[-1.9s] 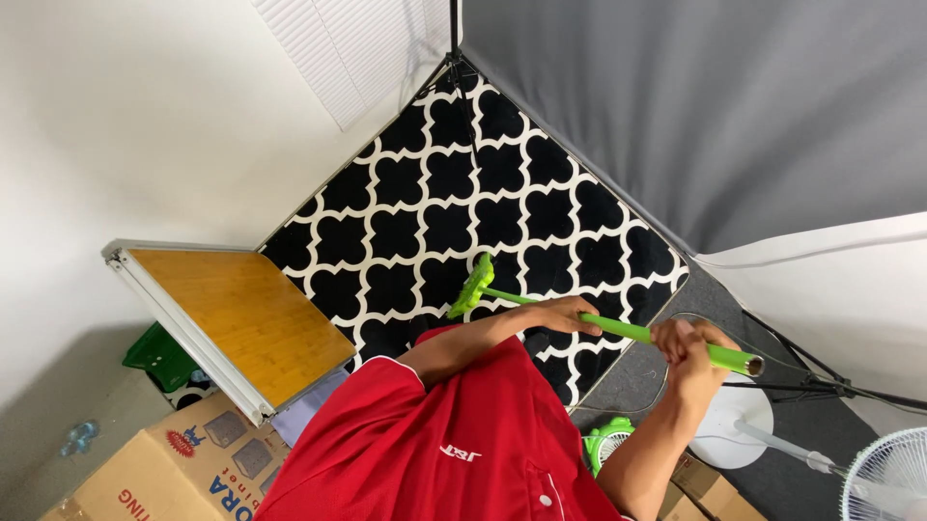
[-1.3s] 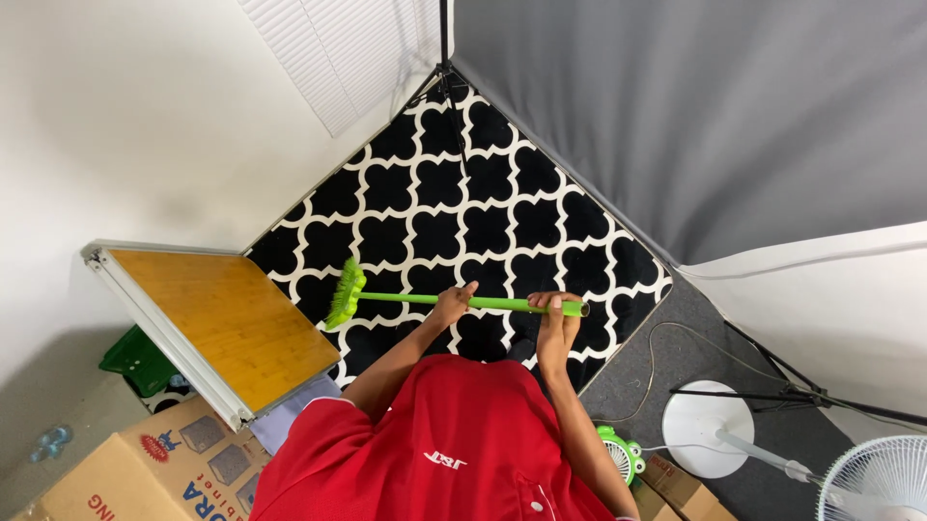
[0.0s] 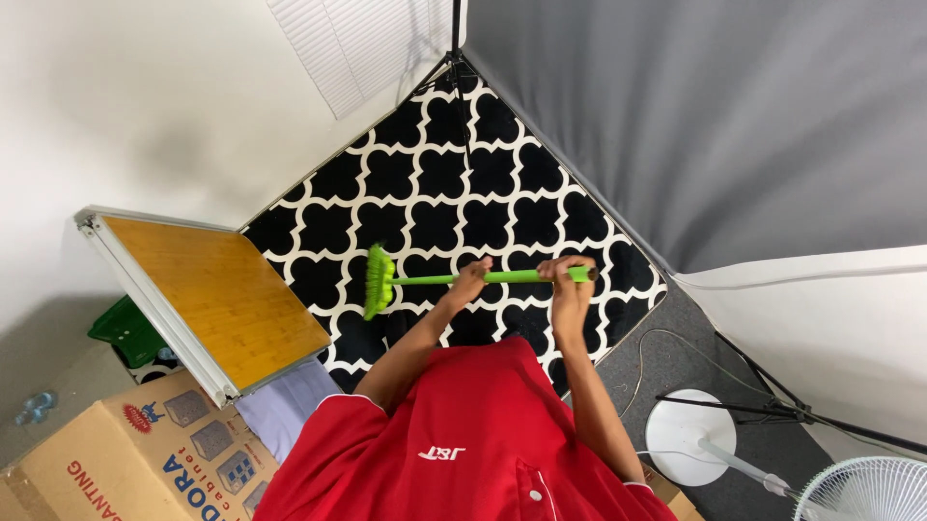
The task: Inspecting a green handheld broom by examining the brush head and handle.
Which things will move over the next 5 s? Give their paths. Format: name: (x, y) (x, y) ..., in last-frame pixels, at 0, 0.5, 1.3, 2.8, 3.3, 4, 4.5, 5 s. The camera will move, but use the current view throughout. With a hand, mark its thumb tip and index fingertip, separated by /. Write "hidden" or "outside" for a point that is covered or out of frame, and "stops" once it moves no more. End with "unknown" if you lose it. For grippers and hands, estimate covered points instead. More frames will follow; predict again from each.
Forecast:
green broom: (452, 279) (571, 299) (448, 279) (589, 309) (526, 278) (450, 227) (483, 251) (422, 213)
left hand: (492, 260)/(489, 277) (582, 276)/(565, 308) (497, 288)/(486, 284) (599, 323)/(591, 315) (534, 290)/(526, 278) (483, 264)/(482, 254) (499, 273)/(492, 263) (453, 238)/(447, 228)
right hand: (559, 263)/(564, 265) (641, 304)/(650, 307) (547, 268)/(553, 269) (662, 314)/(679, 313) (592, 295)/(597, 303) (517, 272)/(511, 278) (579, 319)/(541, 294) (513, 253)/(496, 246)

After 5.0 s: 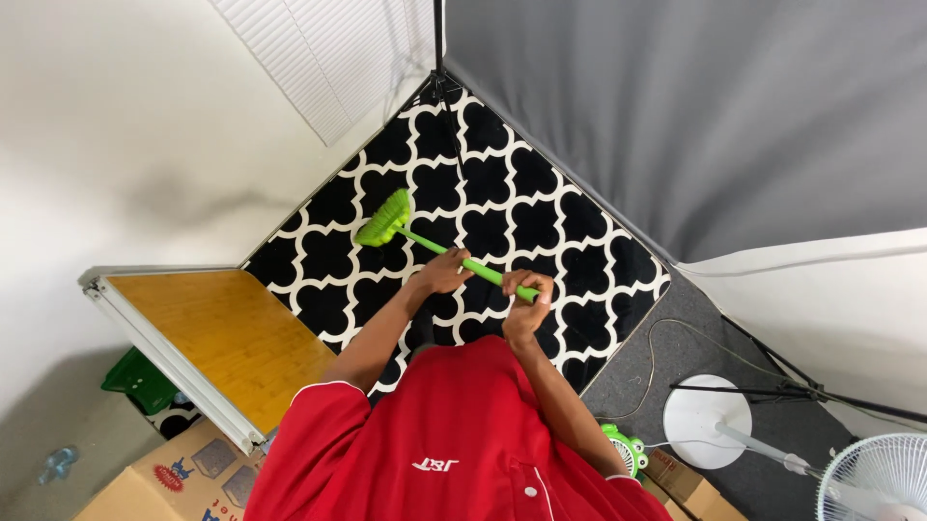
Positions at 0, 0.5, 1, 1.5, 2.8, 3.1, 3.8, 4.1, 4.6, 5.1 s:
green broom: (443, 252) (581, 318) (455, 238) (584, 310) (508, 279) (577, 316) (467, 242) (558, 281) (704, 262) (657, 287)
left hand: (473, 269)/(465, 259) (591, 334)/(579, 323) (481, 264)/(478, 251) (591, 321)/(583, 314) (542, 315)/(540, 302) (583, 324)/(568, 324) (509, 272)/(497, 270) (596, 315)/(586, 309) (732, 284)/(714, 288) (692, 269)/(668, 285)
right hand: (546, 290)/(526, 283) (749, 375)/(695, 362) (590, 303)/(553, 276) (736, 361)/(686, 345) (662, 360)/(617, 331) (714, 370)/(666, 355) (571, 302)/(543, 284) (726, 352)/(665, 321) (662, 316)/(690, 282) (628, 282)/(632, 286)

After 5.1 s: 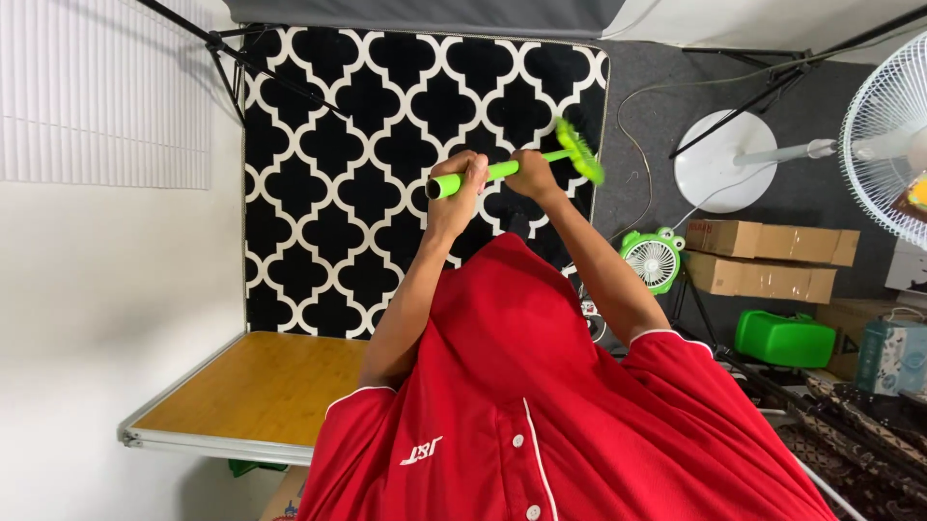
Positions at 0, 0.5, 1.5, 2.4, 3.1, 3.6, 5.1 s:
green broom: (507, 168) (427, 183) (406, 145) (398, 193) (444, 252) (367, 259) (339, 305)
left hand: (482, 156)/(477, 184) (484, 220)/(454, 222) (390, 178)/(394, 195) (390, 217)/(381, 243) (417, 249)/(417, 267) (376, 284)/(375, 305) (397, 338)/(380, 349)
right hand: (504, 165)/(512, 165) (421, 205)/(423, 199) (391, 158)/(405, 160) (394, 208)/(397, 196) (446, 245)/(448, 237) (395, 264)/(399, 264) (357, 292)/(352, 279)

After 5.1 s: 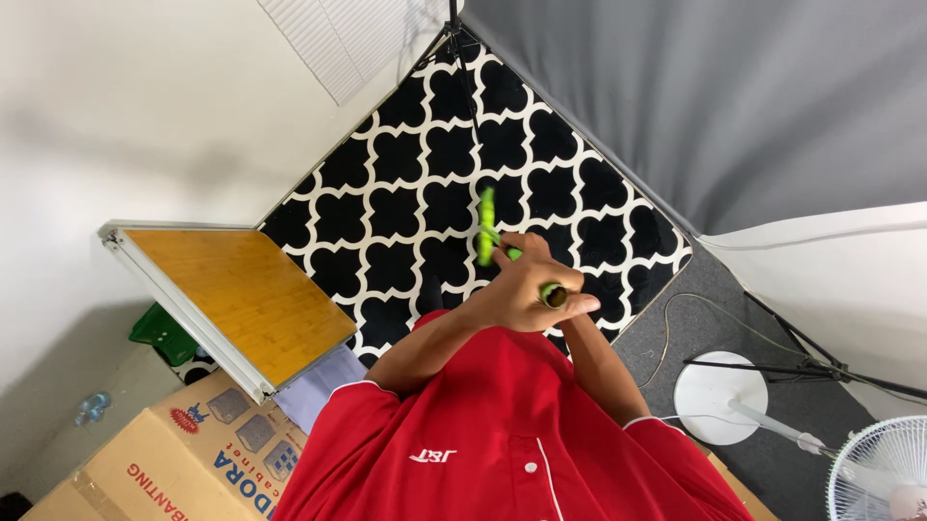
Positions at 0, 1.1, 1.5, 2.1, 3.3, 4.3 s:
green broom: (513, 253) (530, 244) (578, 281) (548, 256) (593, 255) (435, 236)
left hand: (593, 307)/(554, 307) (536, 272)/(504, 287) (573, 274)/(558, 288) (583, 271)/(553, 281) (653, 289)/(626, 298) (515, 292)/(474, 285)
right hand: (505, 255)/(506, 243) (508, 263)/(518, 258) (564, 275)/(572, 277) (515, 252)/(526, 257) (559, 252)/(566, 254) (418, 230)/(423, 233)

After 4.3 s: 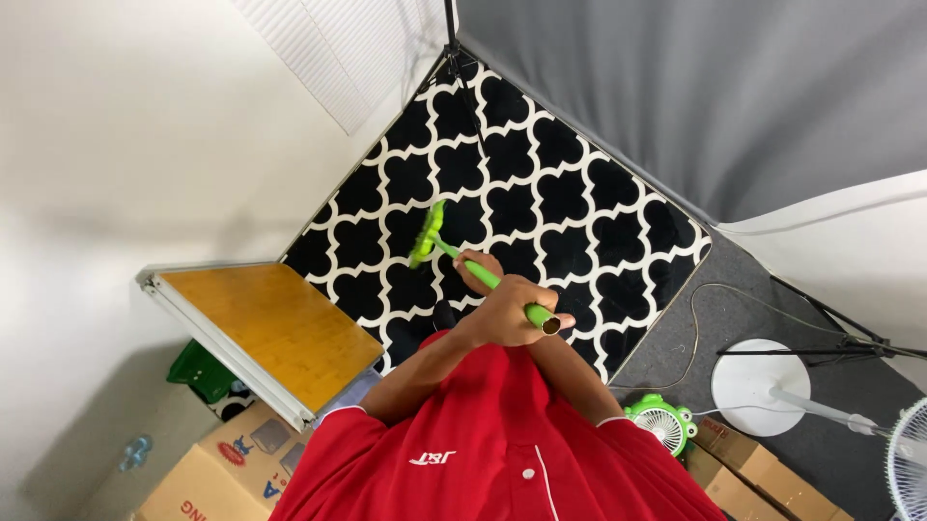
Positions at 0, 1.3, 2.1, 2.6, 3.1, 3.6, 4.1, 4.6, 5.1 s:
green broom: (477, 271) (481, 272) (614, 302) (508, 277) (598, 282) (594, 287) (496, 278) (487, 261) (449, 300)
left hand: (571, 325)/(527, 320) (543, 314)/(515, 315) (613, 315)/(594, 318) (569, 313)/(550, 324) (625, 325)/(588, 327) (618, 297)/(617, 300) (593, 304)/(563, 303) (524, 261)/(526, 254) (485, 293)/(475, 296)
right hand: (455, 262)/(459, 264) (475, 283)/(475, 264) (595, 303)/(604, 293) (511, 297)/(511, 302) (578, 299)/(580, 295) (572, 283)/(574, 281) (551, 276)/(531, 281) (532, 277)/(537, 270) (519, 277)/(522, 293)

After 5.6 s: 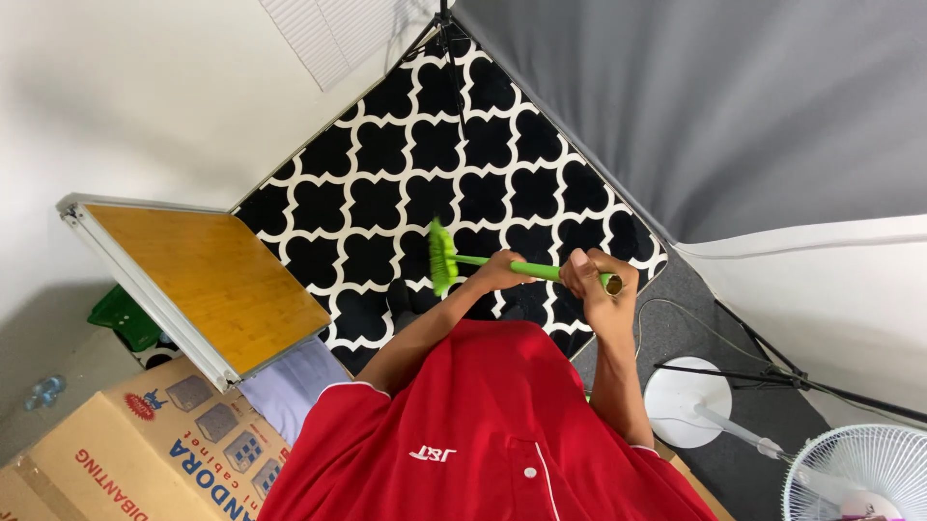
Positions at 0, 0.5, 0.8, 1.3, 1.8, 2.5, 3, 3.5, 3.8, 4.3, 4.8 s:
green broom: (513, 266) (477, 265) (422, 270) (551, 262) (459, 255) (537, 251) (435, 239) (505, 254) (549, 256) (422, 252) (551, 264)
left hand: (534, 279)/(528, 274) (495, 269)/(481, 276) (438, 270)/(430, 271) (560, 267)/(555, 272) (477, 262)/(469, 262) (559, 265)/(548, 267) (471, 236)/(466, 249) (520, 235)/(519, 258) (554, 244)/(549, 267) (439, 237)/(447, 243) (567, 253)/(578, 254)
right hand: (584, 247)/(581, 285) (620, 284)/(582, 292) (532, 274)/(506, 272) (682, 268)/(627, 263) (612, 269)/(573, 265) (654, 252)/(616, 256) (583, 249)/(552, 248) (605, 247)/(574, 252) (671, 253)/(634, 261) (549, 239)/(525, 248) (698, 268)/(660, 272)

